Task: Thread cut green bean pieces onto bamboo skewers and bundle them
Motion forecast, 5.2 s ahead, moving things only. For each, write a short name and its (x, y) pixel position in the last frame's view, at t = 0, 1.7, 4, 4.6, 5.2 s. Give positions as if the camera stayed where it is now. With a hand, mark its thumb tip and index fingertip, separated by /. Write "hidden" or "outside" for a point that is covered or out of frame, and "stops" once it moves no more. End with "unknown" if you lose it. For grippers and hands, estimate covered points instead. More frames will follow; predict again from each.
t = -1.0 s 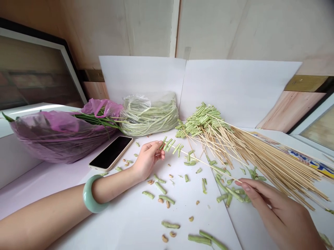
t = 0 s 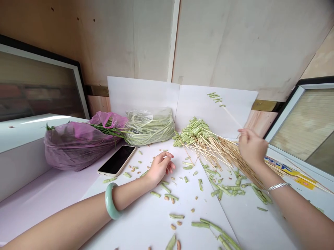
long bamboo skewer: hidden hidden hidden (324, 135) (317, 173)
left hand: (174, 155)/(172, 158) (181, 171)/(181, 175) (181, 172)/(184, 173) (180, 173)/(184, 169) (209, 230)/(197, 227)
right hand: (235, 135)/(238, 133) (314, 175)/(319, 174) unknown

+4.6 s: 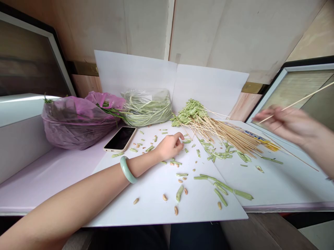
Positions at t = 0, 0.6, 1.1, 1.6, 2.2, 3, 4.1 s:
long bamboo skewer: (297, 102) (291, 122) (277, 147) (253, 166) (249, 175) (247, 183) (249, 184)
thick green bean piece: hidden hidden (206, 167) (209, 163) (210, 162) (209, 167) (212, 171)
left hand: (182, 144)/(184, 141) (208, 177)/(198, 177) (205, 166)/(207, 171) (214, 162)/(209, 167) (214, 166)/(212, 162) (211, 170)/(213, 168) (217, 176)/(219, 172)
right hand: (263, 107)/(254, 111) (233, 152)/(240, 155) (230, 154)/(226, 163) (226, 167)/(229, 164) (220, 172)/(223, 169) (217, 179)/(222, 176) (217, 176)/(224, 184)

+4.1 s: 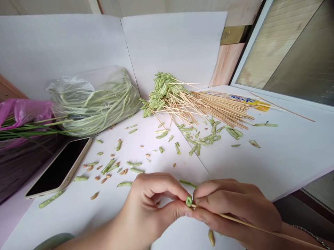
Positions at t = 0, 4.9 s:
thick green bean piece: (189, 202) (181, 191)
left hand: (198, 210)/(199, 208) (187, 204)/(179, 196)

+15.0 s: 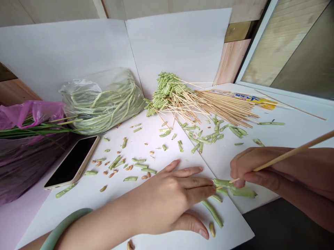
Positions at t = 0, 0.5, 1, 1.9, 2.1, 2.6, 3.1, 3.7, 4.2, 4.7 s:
long bamboo skewer: (279, 159) (281, 164) (282, 146) (277, 114) (273, 110) (210, 106) (157, 103) (113, 105) (124, 117) (132, 125)
thick green bean piece: (223, 183) (222, 185) (220, 185) (220, 185) (220, 184) (180, 163) (146, 146) (107, 137) (117, 140) (124, 143)
slender green bean piece: (222, 191) (224, 193) (223, 193) (218, 193) (217, 192) (176, 173) (142, 156) (102, 149) (112, 150) (118, 151)
right hand: (251, 170)/(244, 178) (244, 172)/(239, 186) (239, 170)/(236, 186) (231, 165)/(234, 185) (230, 163)/(233, 182) unknown

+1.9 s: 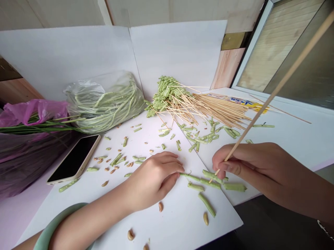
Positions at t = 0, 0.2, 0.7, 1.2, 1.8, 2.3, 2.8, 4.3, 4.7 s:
long bamboo skewer: (258, 115) (256, 111) (203, 107) (158, 103) (119, 104) (128, 116) (134, 124) (125, 126) (127, 125)
thick green bean piece: (212, 176) (212, 175) (177, 157) (147, 142) (112, 133) (120, 137) (125, 140) (113, 150) (113, 154)
slender green bean piece: (210, 183) (210, 183) (174, 166) (144, 151) (107, 144) (115, 146) (120, 148) (110, 157) (111, 158)
left hand: (179, 174)/(189, 176) (184, 180)/(193, 181) (125, 130)/(132, 129) (108, 159)/(114, 157) (121, 162)/(125, 164) (116, 166)/(119, 168) (123, 160)/(128, 157) (121, 161)/(129, 156) (121, 162)/(128, 159)

